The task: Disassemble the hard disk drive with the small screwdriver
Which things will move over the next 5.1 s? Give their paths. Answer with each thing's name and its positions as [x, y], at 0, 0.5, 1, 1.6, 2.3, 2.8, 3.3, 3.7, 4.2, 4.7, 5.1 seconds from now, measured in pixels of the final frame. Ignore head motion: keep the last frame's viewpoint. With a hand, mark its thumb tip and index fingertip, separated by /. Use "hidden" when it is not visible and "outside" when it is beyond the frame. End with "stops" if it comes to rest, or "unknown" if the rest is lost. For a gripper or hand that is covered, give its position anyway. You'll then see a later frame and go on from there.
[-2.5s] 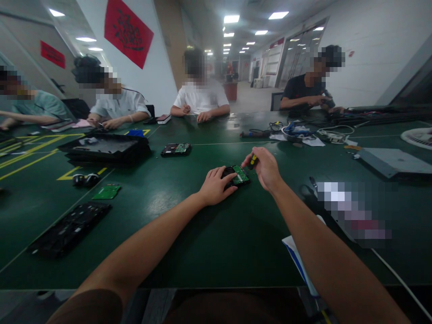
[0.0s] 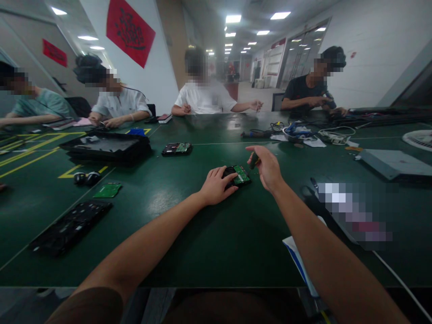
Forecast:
right hand: [257, 145]/[249, 151] [263, 142]/[249, 154] [257, 146]/[251, 155] [256, 147]/[252, 155] [256, 146]/[253, 154] [263, 143]/[248, 151] [262, 144]/[250, 154] [258, 146]/[250, 153] [268, 142]/[251, 154] [258, 146]/[253, 154] [262, 144]/[250, 153]

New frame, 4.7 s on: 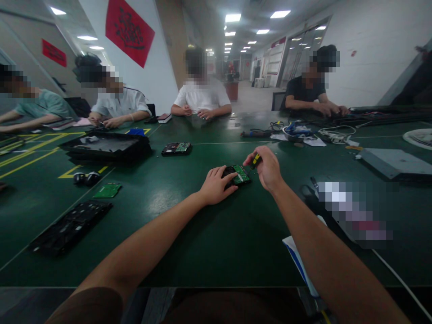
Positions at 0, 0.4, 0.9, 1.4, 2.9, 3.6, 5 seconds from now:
right hand: [258, 145]/[254, 154] [263, 143]/[250, 153] [257, 146]/[249, 154] [258, 145]/[253, 156] [259, 146]/[258, 154] [259, 146]/[254, 154] [250, 151]/[250, 154]

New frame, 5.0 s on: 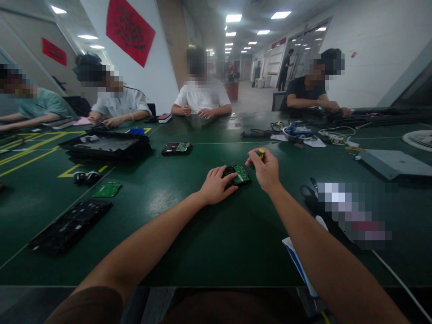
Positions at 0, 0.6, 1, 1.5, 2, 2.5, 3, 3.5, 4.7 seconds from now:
black hard disk drive with green circuit board: [236, 176] [236, 177] [234, 176] [240, 187] stops
small yellow and black screwdriver: [259, 157] [265, 155] [271, 153] [267, 155] [259, 159] [245, 158] [221, 154] [218, 147] [223, 149]
left hand: [236, 187]/[237, 173] [236, 187]/[237, 173] [239, 183]/[229, 166] [235, 190]/[235, 173] [228, 196]/[224, 159] [233, 177]/[230, 152] [224, 158]/[222, 135] [224, 150]/[222, 131] [229, 154]/[227, 135]
right hand: [251, 151]/[251, 154] [255, 149]/[258, 149] [264, 147]/[265, 147] [259, 150]/[262, 147] [253, 158]/[256, 148] [237, 160]/[245, 150] [239, 148]/[237, 145] [259, 134]/[258, 136] [235, 200]/[232, 180]

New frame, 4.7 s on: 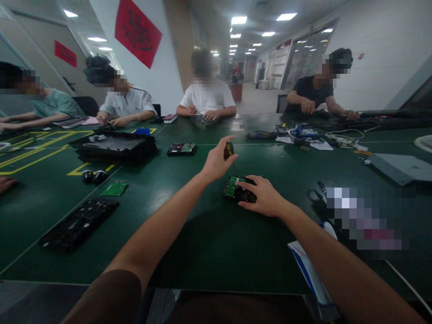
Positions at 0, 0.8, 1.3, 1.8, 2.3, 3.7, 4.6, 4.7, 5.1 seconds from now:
left hand: [236, 156]/[234, 136] [236, 157]/[235, 137] [240, 158]/[241, 142] [239, 146]/[240, 146] [239, 144]/[241, 145] [243, 141]/[243, 146] [237, 141]/[239, 145] stops
right hand: [241, 203]/[238, 182] [241, 201]/[237, 181] [241, 201]/[238, 181] [241, 199]/[236, 182] [240, 198]/[229, 186] [237, 196]/[229, 186] stops

